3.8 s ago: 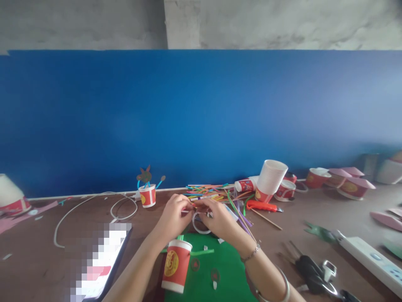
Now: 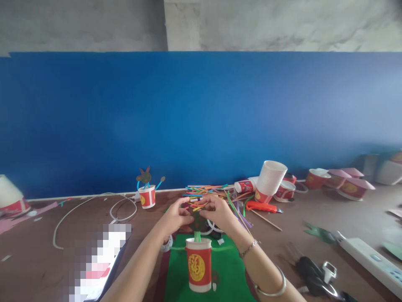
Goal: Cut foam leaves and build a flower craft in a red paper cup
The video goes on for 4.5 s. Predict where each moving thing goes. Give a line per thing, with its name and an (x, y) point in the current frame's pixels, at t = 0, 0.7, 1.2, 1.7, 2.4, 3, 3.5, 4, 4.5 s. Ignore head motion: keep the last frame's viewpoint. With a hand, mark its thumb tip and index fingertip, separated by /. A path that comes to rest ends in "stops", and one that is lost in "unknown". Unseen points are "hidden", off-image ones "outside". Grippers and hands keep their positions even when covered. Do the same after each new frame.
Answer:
red paper cup with green straws and foam figure: (199, 264) (204, 259) (202, 251) (186, 249) (185, 259) (190, 266) stops
thin white tape roll: (216, 225) (216, 225) (216, 225) (216, 225) (216, 225) (216, 225) (216, 225) (214, 218) (205, 208)
small dark foam oval: (195, 266) (195, 266) (195, 266) (195, 266) (204, 244) (211, 225) (206, 225) hidden hidden
left hand: (197, 219)/(191, 199) (197, 217)/(190, 198) (198, 210)/(194, 216) (181, 204)/(182, 204) (175, 219)/(175, 211) (203, 230)/(205, 224) (205, 232)/(209, 218) (186, 211)/(187, 210) (198, 216)/(198, 209)
right hand: (201, 213)/(200, 205) (202, 206)/(202, 198) (207, 205)/(204, 196) (215, 205)/(213, 209) (199, 268)/(196, 266) (215, 222)/(218, 227) (209, 226)/(209, 230) (217, 222)/(215, 225) (204, 216)/(200, 218)

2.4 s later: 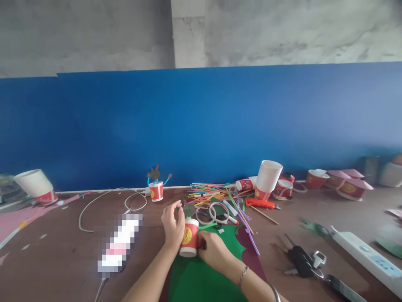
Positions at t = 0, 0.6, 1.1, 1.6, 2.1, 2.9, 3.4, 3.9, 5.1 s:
thin white tape roll: (219, 212) (219, 212) (219, 212) (215, 209) (207, 198) (207, 198) (205, 199) (206, 199) (202, 202)
small dark foam oval: (206, 230) (212, 214) (208, 213) hidden hidden hidden hidden hidden hidden
left hand: (181, 209)/(181, 203) (205, 218)/(207, 213) (207, 220)/(211, 208) (191, 202)/(191, 201) (201, 206)/(201, 202) (198, 203)/(197, 207) (198, 202)/(198, 205) (199, 205)/(198, 203) (197, 209)/(198, 210)
right hand: (202, 252)/(199, 250) (216, 211)/(218, 217) (210, 214)/(210, 219) (218, 214)/(216, 217) (206, 206)/(203, 208) (208, 206)/(202, 206) (206, 207)/(200, 208) (207, 209)/(201, 209) (203, 209)/(208, 218)

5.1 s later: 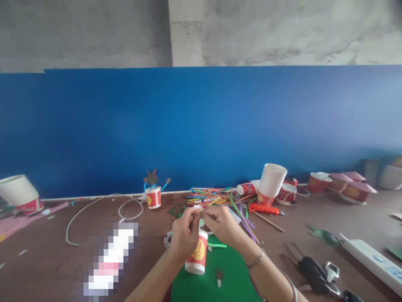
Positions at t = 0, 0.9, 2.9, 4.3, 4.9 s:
thin white tape roll: (205, 211) (206, 208) (229, 218) (225, 221) (225, 221)
left hand: (199, 218)/(199, 219) (193, 203)/(196, 212) (193, 203)/(199, 203) (195, 213)/(196, 215) (195, 215)/(197, 218)
right hand: (206, 218)/(211, 229) (201, 209)/(203, 214) (201, 212)/(196, 217) (240, 213)/(236, 215) (202, 212)/(199, 215)

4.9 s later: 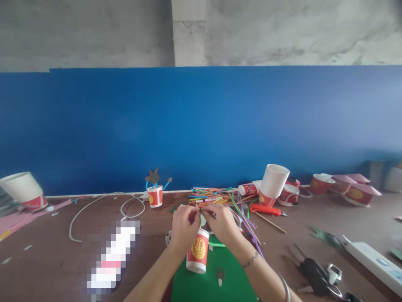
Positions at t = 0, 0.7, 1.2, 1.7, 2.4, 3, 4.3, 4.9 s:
small dark foam oval: (200, 209) (202, 211) hidden hidden hidden hidden (207, 214) (209, 213)
slim white and blue craft tool: hidden hidden (230, 209) (230, 209) (211, 215) (211, 214) hidden hidden
right hand: (204, 211)/(200, 214) (212, 208)/(209, 213) (239, 211)/(235, 216) (234, 212)/(235, 214) (213, 217)/(215, 217) (215, 218)/(216, 216) (207, 211)/(210, 221) (209, 214)/(211, 216)

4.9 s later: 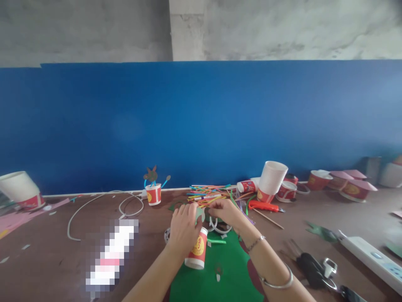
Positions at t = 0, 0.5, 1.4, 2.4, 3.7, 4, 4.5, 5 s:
red paper cup with green straws and foam figure: (197, 248) (199, 251) (186, 208) (193, 210) (197, 212) stops
small dark foam oval: (207, 210) (219, 204) (218, 195) stops
left hand: (198, 216)/(198, 210) (202, 222)/(191, 213) (191, 205)/(171, 198) (199, 210)/(181, 199) (202, 213)/(185, 198) stops
right hand: (208, 211)/(210, 213) (218, 207)/(218, 210) (218, 194)/(218, 200) (216, 196)/(219, 199) (217, 194)/(220, 196) (216, 194)/(221, 194) (214, 195)/(216, 194) (214, 195)/(218, 199)

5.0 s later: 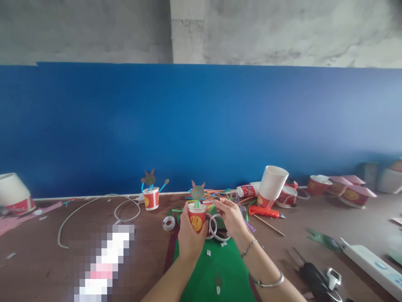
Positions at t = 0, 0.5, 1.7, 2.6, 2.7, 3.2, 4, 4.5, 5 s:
red paper cup with green straws and foam figure: (197, 218) (199, 220) (202, 221) (201, 220) (201, 220) (202, 220) (204, 222) (200, 220) (202, 226)
left hand: (202, 220)/(186, 203) (205, 221)/(188, 203) (208, 225)/(193, 204) (208, 224)/(191, 204) (207, 223)/(191, 203) (208, 224)/(192, 204) (212, 226)/(196, 205) (207, 222)/(190, 203) (202, 220)/(191, 207)
right hand: (214, 201)/(217, 204) (215, 199)/(215, 198) (213, 200)/(213, 208) (212, 200)/(209, 203) (212, 200)/(210, 206) (214, 200)/(215, 210) (214, 200)/(214, 206) (213, 198)/(209, 203) (226, 191)/(216, 200)

